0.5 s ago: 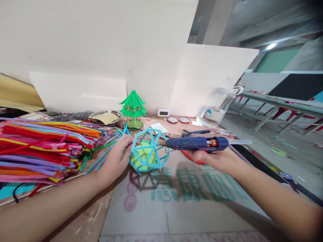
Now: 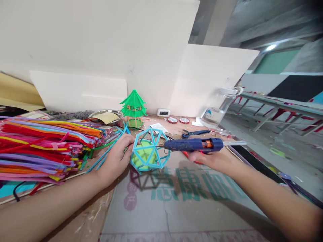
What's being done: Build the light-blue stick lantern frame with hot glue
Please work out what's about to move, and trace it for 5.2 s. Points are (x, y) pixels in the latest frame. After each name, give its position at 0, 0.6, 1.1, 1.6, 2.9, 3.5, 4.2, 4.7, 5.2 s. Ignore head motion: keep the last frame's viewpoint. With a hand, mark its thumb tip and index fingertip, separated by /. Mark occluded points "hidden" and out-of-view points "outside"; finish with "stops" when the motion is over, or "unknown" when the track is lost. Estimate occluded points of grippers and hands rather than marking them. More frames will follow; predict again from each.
light-blue stick lantern frame with green base: (149, 152) (149, 152) (149, 151) (149, 151) (149, 151) (149, 151) (155, 159) (160, 161) (160, 161)
dark blue hot glue gun: (193, 145) (193, 146) (194, 143) (193, 146) (192, 144) (192, 145) (198, 125) (172, 120) (169, 124)
left hand: (135, 144)/(139, 146) (135, 145)/(139, 147) (135, 144)/(139, 147) (135, 144)/(139, 146) (136, 145)/(139, 148) (135, 145)/(138, 148) (142, 152)/(148, 153) (136, 148)/(141, 147) (123, 156)/(129, 156)
right hand: (184, 157)/(185, 155) (181, 157)/(186, 156) (195, 154)/(184, 154) (192, 157)/(190, 156) (185, 154)/(189, 151) (183, 153)/(189, 151) (195, 128)/(186, 138) (169, 126)/(172, 125) unknown

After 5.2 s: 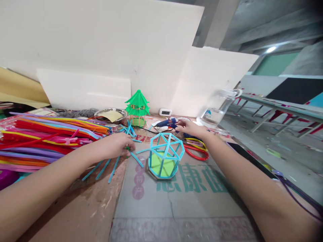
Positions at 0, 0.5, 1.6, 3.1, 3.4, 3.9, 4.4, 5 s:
dark blue hot glue gun: (172, 123) (169, 126) (168, 130) (170, 121) stops
light-blue stick: (142, 151) (146, 150) (157, 109) (172, 133) (175, 138) (175, 143) (179, 147) (180, 149)
left hand: (129, 152)/(134, 152) (140, 151)/(140, 151) (147, 114)/(144, 116) (159, 129)/(157, 133) (151, 122)/(151, 124) (156, 142)/(156, 140) (159, 145)/(155, 143) (162, 145)/(155, 143)

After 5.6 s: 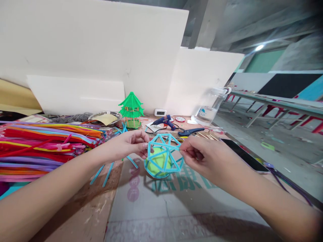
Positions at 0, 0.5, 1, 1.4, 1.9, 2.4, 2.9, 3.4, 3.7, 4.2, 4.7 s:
left hand: (153, 146)/(148, 144) (150, 147)/(147, 144) (152, 139)/(147, 145) (147, 132)/(143, 141) (159, 141)/(159, 143) (161, 143)/(159, 145) (160, 140)/(162, 143) (162, 143)/(163, 147) (161, 138)/(162, 139) (148, 132)/(152, 134) (155, 145)/(164, 149)
right hand: (186, 153)/(186, 157) (183, 155)/(182, 159) (181, 150)/(178, 154) (185, 140)/(186, 142) (182, 149)/(180, 150) (179, 147)/(179, 151) (180, 147)/(180, 151) (181, 148)/(180, 151) (186, 140)/(182, 140) (186, 146)/(167, 143) (184, 148)/(164, 149)

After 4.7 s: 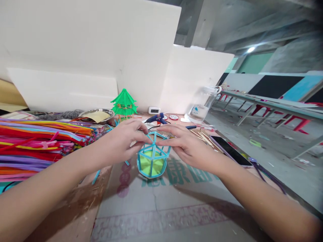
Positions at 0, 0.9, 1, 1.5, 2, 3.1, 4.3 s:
light-blue stick lantern frame with green base: (152, 156) (160, 155) (161, 156) (155, 149) (154, 149) (152, 149) (149, 143)
left hand: (145, 141)/(154, 145) (146, 166)/(153, 146) (150, 166)/(157, 151) (145, 160)/(150, 152) (145, 154)/(146, 154) (141, 145)/(145, 150) (164, 160)/(165, 164)
right hand: (173, 144)/(154, 145) (173, 139)/(165, 142) (174, 136)/(167, 136) (187, 118)/(188, 121) (199, 108)/(199, 111) (183, 124)/(181, 117) (158, 165)/(162, 147)

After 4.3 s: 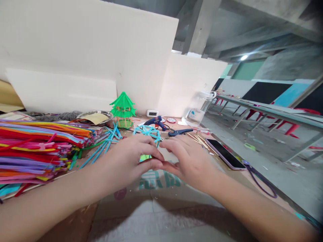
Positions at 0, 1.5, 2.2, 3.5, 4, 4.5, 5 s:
light-blue stick lantern frame with green base: (147, 145) (146, 149) (147, 153) stops
left hand: (162, 161)/(163, 165) (145, 139)/(145, 138) (146, 150)/(143, 156) (143, 134)/(144, 128) (146, 152)/(145, 151) (144, 150)/(144, 153) (146, 150)/(143, 154)
right hand: (155, 166)/(160, 148) (161, 148)/(158, 152) (161, 148)/(157, 151) stops

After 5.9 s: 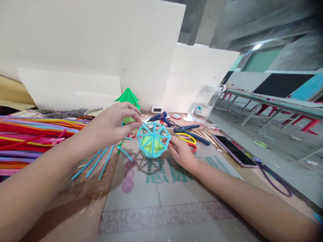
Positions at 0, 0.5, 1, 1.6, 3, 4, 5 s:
light-blue stick lantern frame with green base: (153, 140) (155, 139) (156, 139) (156, 139) (152, 142) (158, 155) (159, 148)
left hand: (142, 123)/(140, 126) (143, 128)/(140, 133) (151, 139)/(146, 145) (149, 144)/(145, 146) (141, 123)/(137, 129) (161, 151)/(156, 152) (158, 139)/(157, 139)

